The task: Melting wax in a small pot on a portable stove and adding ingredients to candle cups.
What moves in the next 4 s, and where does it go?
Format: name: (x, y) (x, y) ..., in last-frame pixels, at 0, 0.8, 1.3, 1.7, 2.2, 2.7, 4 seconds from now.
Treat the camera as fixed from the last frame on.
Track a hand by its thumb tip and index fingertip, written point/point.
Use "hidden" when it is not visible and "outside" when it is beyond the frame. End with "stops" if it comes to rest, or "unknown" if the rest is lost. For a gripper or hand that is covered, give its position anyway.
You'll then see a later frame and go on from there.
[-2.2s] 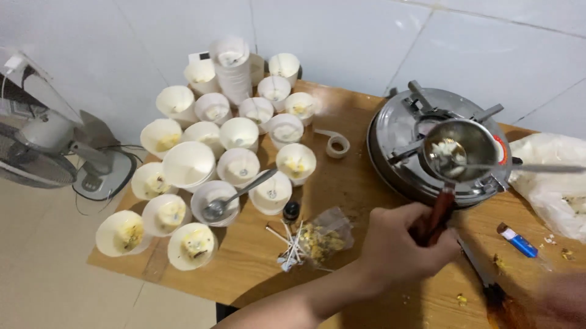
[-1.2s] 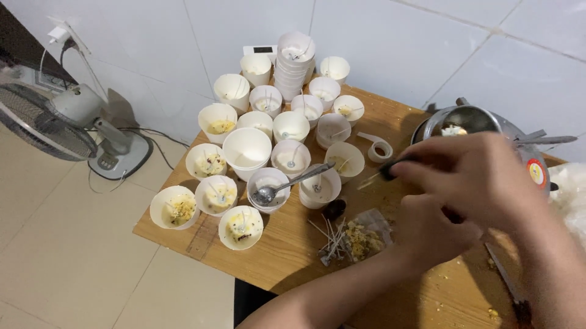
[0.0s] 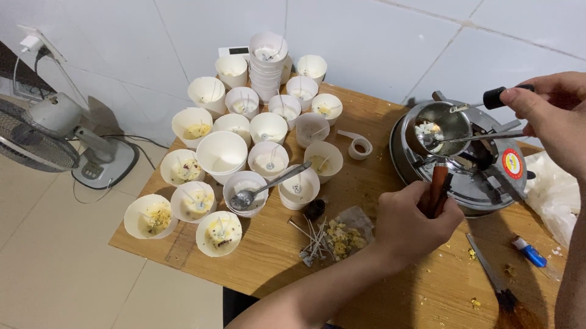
small steel pot with wooden handle: (440, 133) (438, 123) (444, 134) (456, 128) (483, 133) (494, 138) (487, 129)
long metal spoon: (478, 138) (478, 138) (478, 138) (478, 138) outside outside outside
glass dropper with black cap: (493, 99) (361, 173) (326, 197) (329, 204) stops
left hand: (449, 202)/(427, 217) (450, 215)/(441, 193) (440, 205)/(443, 191) (461, 204)/(437, 217) (460, 199)/(443, 210) (452, 194)/(435, 202) (456, 183)/(450, 199)
right hand: (506, 92)/(514, 91) (374, 171)/(374, 163) (328, 201)/(331, 191) unknown

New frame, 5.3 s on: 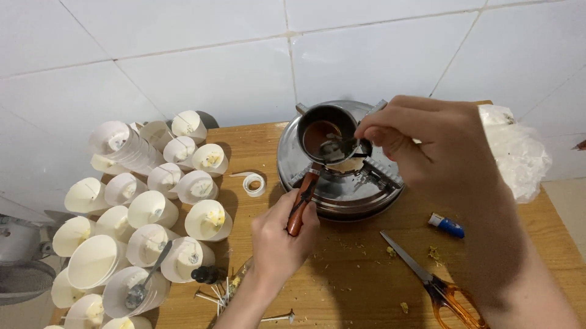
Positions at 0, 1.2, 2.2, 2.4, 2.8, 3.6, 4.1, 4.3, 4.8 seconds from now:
long metal spoon: (359, 137) (356, 135) (355, 124) (355, 130) (356, 114) (357, 126) (356, 127) (341, 126) (351, 134)
right hand: (375, 124)/(362, 136) (366, 121)/(356, 129) (381, 110)/(365, 123) (380, 101)/(367, 126) (388, 85)/(373, 101) (380, 110)/(368, 129) (383, 113)/(368, 127) (365, 118)/(351, 130) (376, 113)/(363, 130)

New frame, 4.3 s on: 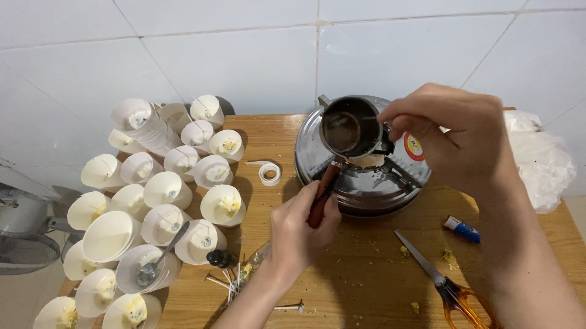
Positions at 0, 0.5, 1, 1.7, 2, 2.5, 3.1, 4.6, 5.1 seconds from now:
small steel pot with wooden handle: (350, 129) (350, 128) (351, 129) (352, 129) (355, 132) (356, 132) (355, 131) (385, 116) (388, 106)
long metal spoon: (375, 118) (385, 126) (385, 125) (388, 123) (380, 119) (390, 120) (401, 118) (452, 75) (434, 79)
left hand: (330, 198)/(329, 190) (328, 197)/(326, 188) (328, 198)/(327, 189) (328, 199)/(329, 192) (329, 200)/(331, 188) (330, 200)/(331, 194) (329, 199)/(331, 190) (326, 160)/(326, 164) (329, 155)/(332, 155)
right hand: (401, 111)/(385, 123) (414, 106)/(397, 123) (409, 107)/(397, 121) (412, 96)/(401, 117) (402, 99)/(390, 119) (417, 104)/(399, 122) (427, 105)/(414, 122) (473, 72)/(459, 77) (459, 62)/(441, 77)

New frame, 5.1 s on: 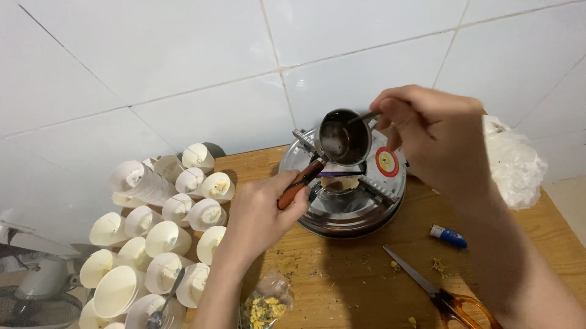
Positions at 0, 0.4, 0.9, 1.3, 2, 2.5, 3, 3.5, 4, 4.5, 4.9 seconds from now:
small steel pot with wooden handle: (343, 138) (332, 136) (324, 131) (324, 132) (321, 133) (314, 131) (315, 114) (316, 116) (317, 116) stops
long metal spoon: (369, 115) (366, 114) (368, 117) (370, 112) (359, 124) (357, 123) (367, 101) (364, 108) (375, 103) (363, 97) (364, 111)
left hand: (299, 190)/(303, 188) (286, 189)/(285, 194) (279, 185)/(271, 199) (278, 185)/(268, 200) (281, 185)/(265, 196) (277, 182)/(271, 187) (297, 174)/(296, 189) (301, 180)/(295, 190) (299, 179)/(294, 187) (298, 178)/(290, 182) (305, 178)/(298, 184)
right hand: (384, 100)/(375, 112) (385, 105)/(376, 119) (397, 90)/(382, 108) (397, 91)/(383, 111) (385, 98)/(376, 119) (378, 102)/(369, 119) (405, 77)/(391, 88) (390, 86)/(377, 104) (414, 77)/(399, 88) (395, 85)/(383, 99) (389, 86)/(380, 100)

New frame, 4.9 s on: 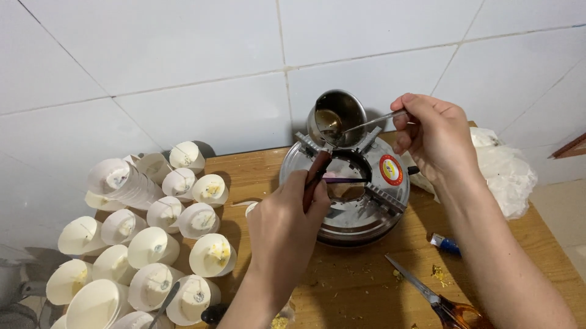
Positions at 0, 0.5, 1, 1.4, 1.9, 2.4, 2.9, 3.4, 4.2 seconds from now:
small steel pot with wooden handle: (337, 120) (338, 118) (346, 123) (349, 124) (349, 125) (348, 122) (351, 126) stops
long metal spoon: (377, 120) (397, 101) (406, 98) (394, 125) (393, 123) (398, 124) (388, 122) (389, 135) (395, 123)
right hand: (404, 97)/(395, 110) (451, 75)/(432, 89) (459, 78)/(434, 94) (433, 107)/(409, 128) (427, 110)/(408, 126) (441, 110)/(418, 130) (424, 112)/(405, 129) (420, 127)/(401, 142) (434, 117)/(412, 132)

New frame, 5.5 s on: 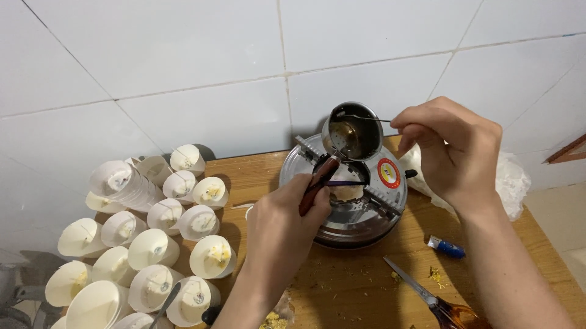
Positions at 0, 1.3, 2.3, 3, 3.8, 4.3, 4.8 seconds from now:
long metal spoon: (381, 120) (398, 111) (390, 116) (384, 125) (389, 117) (388, 118) (388, 111)
right hand: (420, 123)/(393, 130) (446, 80)/(424, 101) (431, 84)/(410, 106) (417, 94)/(403, 113) (428, 90)/(409, 111) (426, 88)/(411, 104) (432, 91)/(411, 108)

